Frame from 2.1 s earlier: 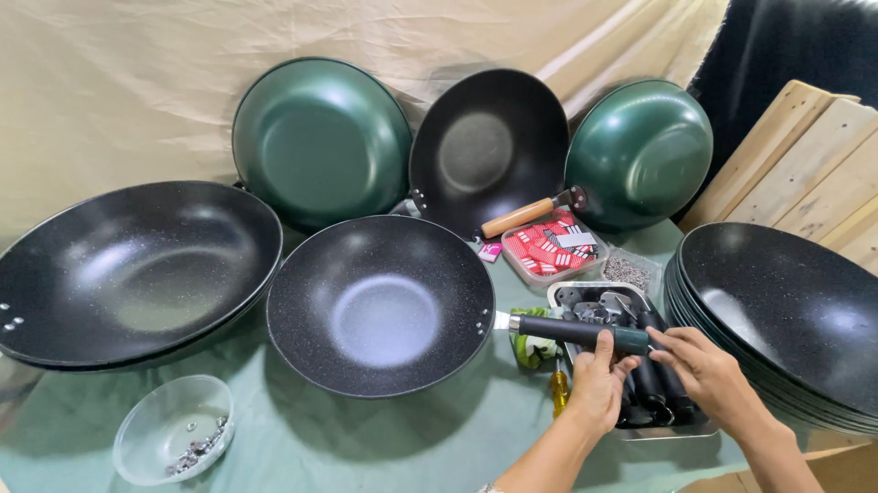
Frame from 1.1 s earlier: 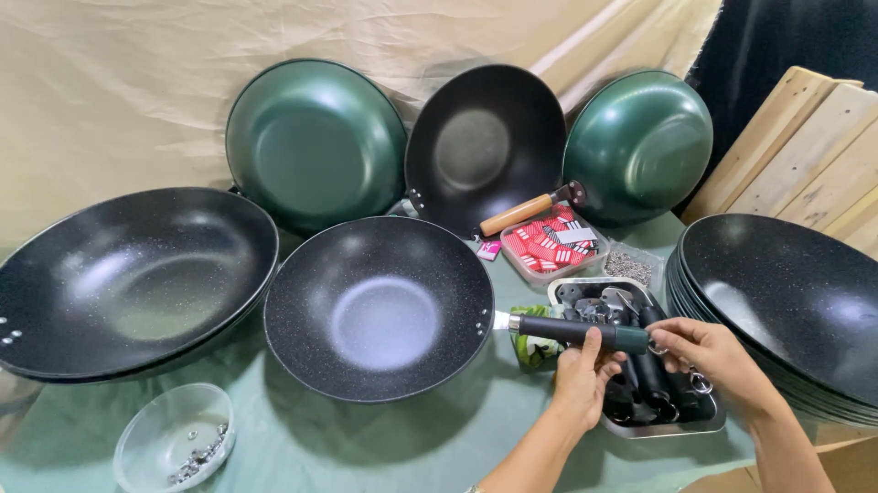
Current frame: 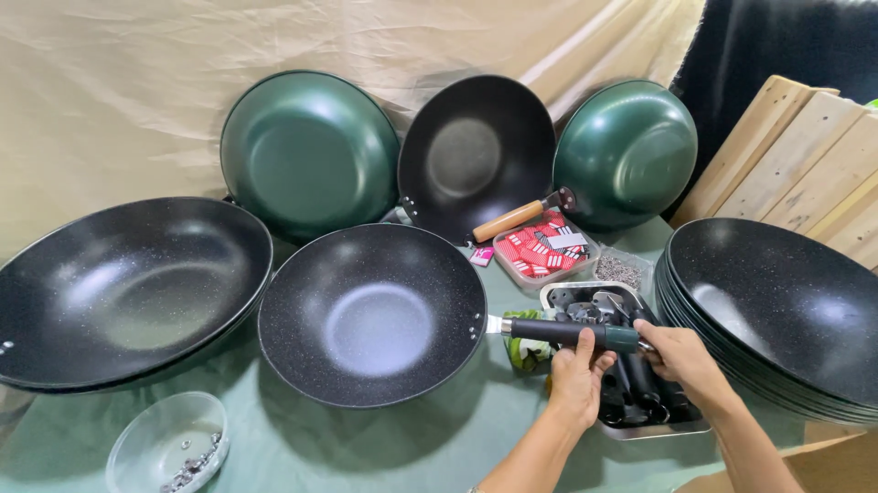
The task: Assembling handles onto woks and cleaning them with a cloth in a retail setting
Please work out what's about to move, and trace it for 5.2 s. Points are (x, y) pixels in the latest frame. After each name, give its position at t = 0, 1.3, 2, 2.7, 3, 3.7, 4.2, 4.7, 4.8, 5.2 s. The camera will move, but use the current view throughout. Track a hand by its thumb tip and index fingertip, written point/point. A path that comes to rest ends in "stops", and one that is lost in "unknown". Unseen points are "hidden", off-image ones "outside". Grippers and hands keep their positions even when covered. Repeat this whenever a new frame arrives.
left hand: (586, 330)/(593, 338) (579, 333)/(598, 344) (627, 357)/(611, 337) (622, 360)/(618, 325) (618, 355)/(612, 326) (618, 350)/(610, 321) (577, 291)/(579, 289) (538, 275)/(542, 266) (542, 269)/(546, 259) (554, 251)/(555, 253)
right hand: (636, 322)/(653, 354) (647, 336)/(655, 359) (647, 340)/(658, 367) (648, 357)/(642, 336) (650, 343)/(642, 347) (640, 328)/(640, 314) (604, 275)/(601, 275) (556, 269)/(560, 267) (555, 269)/(559, 270) (575, 242)/(573, 255)

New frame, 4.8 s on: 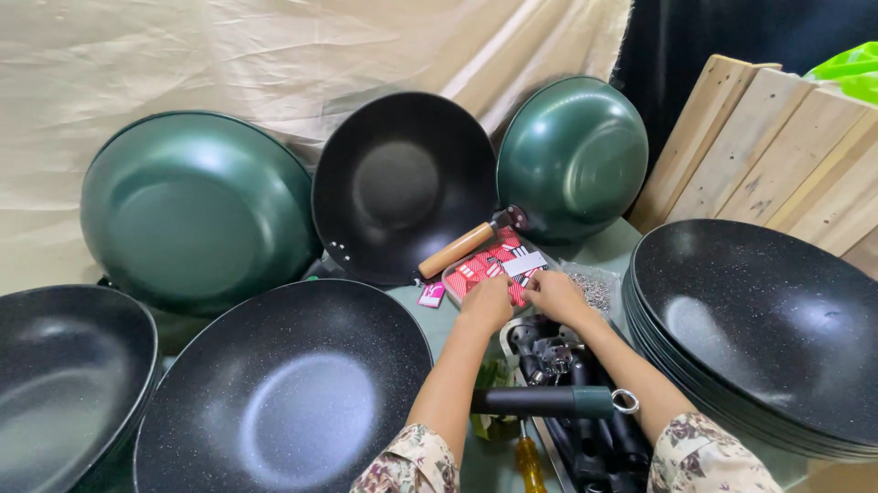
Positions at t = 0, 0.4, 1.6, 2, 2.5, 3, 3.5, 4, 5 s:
red and white hang tag: hidden hidden (519, 328) (519, 352) (487, 483) outside outside outside (361, 447)
small metal bead chain: hidden hidden (568, 286) (582, 263) (521, 454) outside outside outside (350, 446)
left hand: (508, 298)/(511, 285) (518, 278)/(520, 280) (518, 325)/(510, 320) (519, 350)/(515, 344) (480, 479)/(492, 459) outside outside outside (356, 458)/(350, 417)
right hand: (523, 295)/(528, 294) (539, 269)/(539, 283) (577, 290)/(579, 294) (588, 261)/(587, 251) (545, 436)/(537, 432) outside outside outside (355, 442)/(357, 441)

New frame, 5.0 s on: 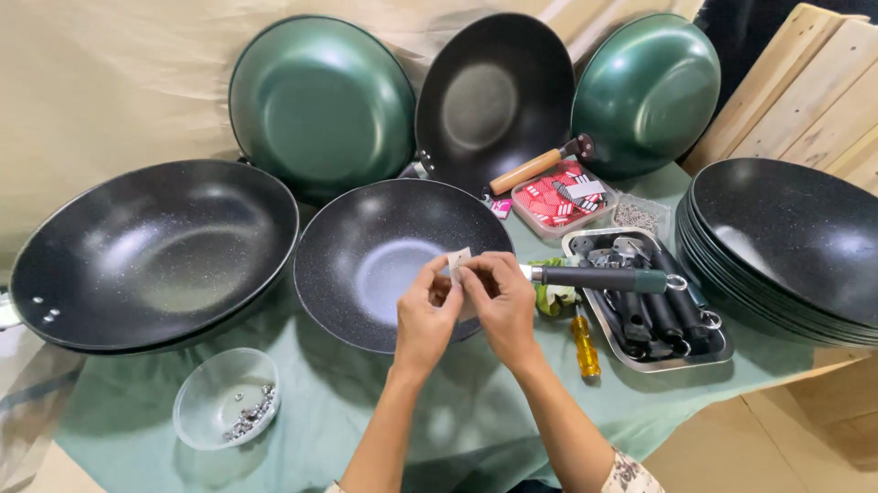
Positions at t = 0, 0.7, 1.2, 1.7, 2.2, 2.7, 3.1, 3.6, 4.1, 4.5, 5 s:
red and white hang tag: (461, 278) (439, 220) (438, 217) (432, 237) (427, 236) (433, 226) (436, 221) (435, 223) (437, 228) stops
small metal bead chain: (460, 270) (445, 204) (442, 198) (429, 215) (427, 215) hidden hidden hidden (433, 211) (431, 219) hidden
left hand: (457, 285)/(454, 257) (436, 234)/(435, 205) (436, 227)/(439, 193) (426, 223)/(426, 215) (423, 220)/(423, 216) (420, 218)/(431, 207) (429, 215)/(437, 202) (428, 216)/(434, 199) (426, 220)/(429, 207) (428, 224)/(428, 220) (440, 221)/(439, 209)
right hand: (463, 268)/(465, 266) (449, 209)/(451, 205) (446, 204)/(446, 202) (434, 212)/(431, 212) (434, 210)/(428, 210) (438, 203)/(437, 200) (440, 201)/(438, 200) (440, 210)/(440, 201) (439, 217)/(450, 197) (436, 221)/(446, 193) (441, 213)/(448, 182)

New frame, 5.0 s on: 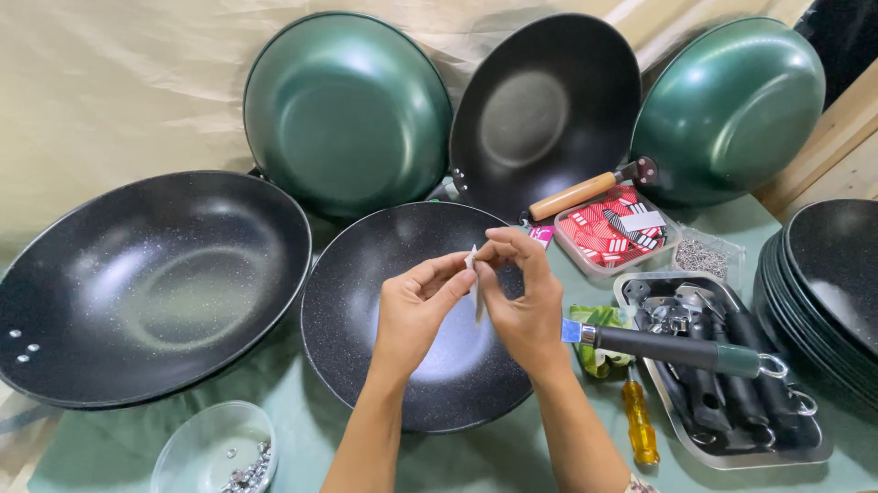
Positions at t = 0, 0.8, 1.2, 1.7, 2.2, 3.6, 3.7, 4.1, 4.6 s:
red and white hang tag: (476, 283) (476, 278) (473, 286) (462, 293) (454, 300) (711, 405) (722, 401) (755, 382) hidden
small metal bead chain: hidden hidden (468, 269) (458, 275) hidden (745, 402) (755, 397) (756, 371) hidden
left hand: (477, 274)/(475, 256) (468, 275)/(473, 259) (460, 270)/(463, 259) (453, 277)/(454, 276) (449, 273)/(452, 276) (693, 400)/(688, 401) (705, 399)/(699, 401) (756, 395)/(747, 387) (772, 375)/(764, 366)
right hand: (479, 263)/(491, 230) (484, 264)/(489, 234) (473, 270)/(501, 224) (456, 279)/(455, 242) (457, 272)/(451, 269) (759, 402)/(752, 406) (768, 396)/(767, 402) (755, 368)/(756, 358) (751, 364)/(764, 336)

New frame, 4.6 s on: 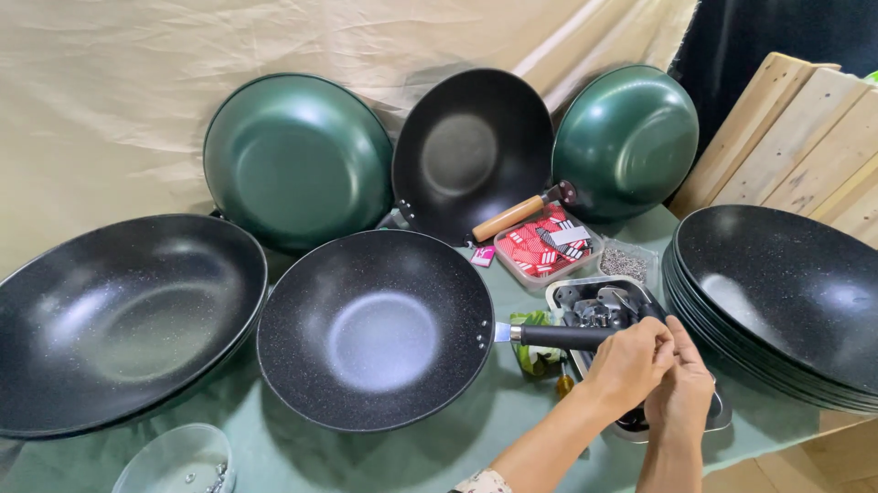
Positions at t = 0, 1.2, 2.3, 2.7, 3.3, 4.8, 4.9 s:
left hand: (669, 347)/(663, 342) (650, 337)/(669, 320) (649, 342)/(657, 302) (646, 335)/(646, 297) (642, 334)/(634, 294) (635, 337)/(642, 289) (637, 337)/(641, 291)
right hand: (661, 344)/(671, 320) (663, 352)/(681, 332) (665, 350)/(672, 342) (658, 343)/(664, 334) (658, 340)/(654, 336) stops

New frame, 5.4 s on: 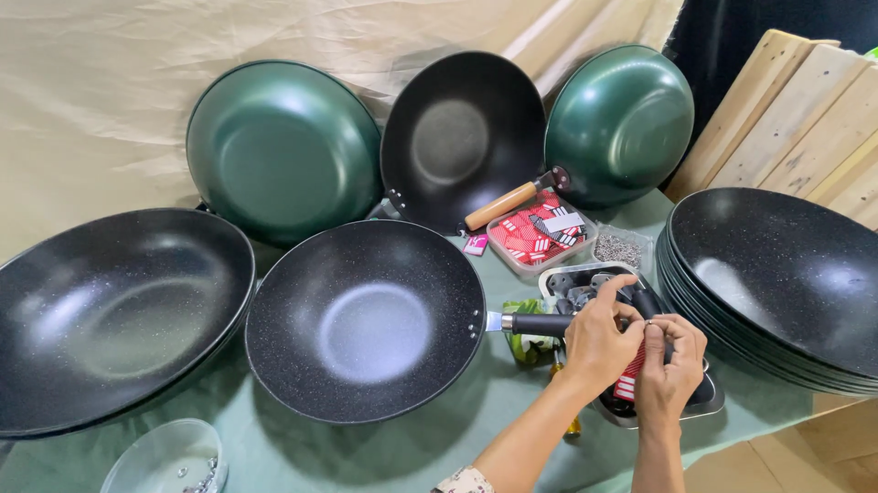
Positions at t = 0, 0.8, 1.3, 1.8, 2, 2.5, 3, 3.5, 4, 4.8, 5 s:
small metal bead chain: (645, 323) (644, 325) (641, 325) (640, 326) (640, 327) (638, 344) stops
green patterned cloth: (530, 338) (530, 338) (530, 338) (530, 338) (530, 338) (530, 338) (519, 330) (531, 409) (542, 324) (535, 323) (489, 319)
left hand: (636, 326)/(635, 278) (635, 328)/(634, 279) (635, 329)/(636, 281) (629, 326)/(633, 284) (627, 327)/(625, 285) (550, 338)/(556, 325) (489, 362)/(491, 347) (484, 358)/(483, 338) (495, 353)/(502, 321) (498, 359)/(502, 319) (499, 362)/(500, 319)
right hand: (656, 328)/(653, 327) (652, 326)/(654, 327) (648, 325)/(648, 326) (650, 327)/(649, 328) (648, 338)/(648, 330) (619, 369)/(610, 358) (510, 350)/(518, 318) (571, 391)/(564, 384) (541, 339)/(565, 325) (550, 340)/(525, 300) (504, 341)/(485, 286)

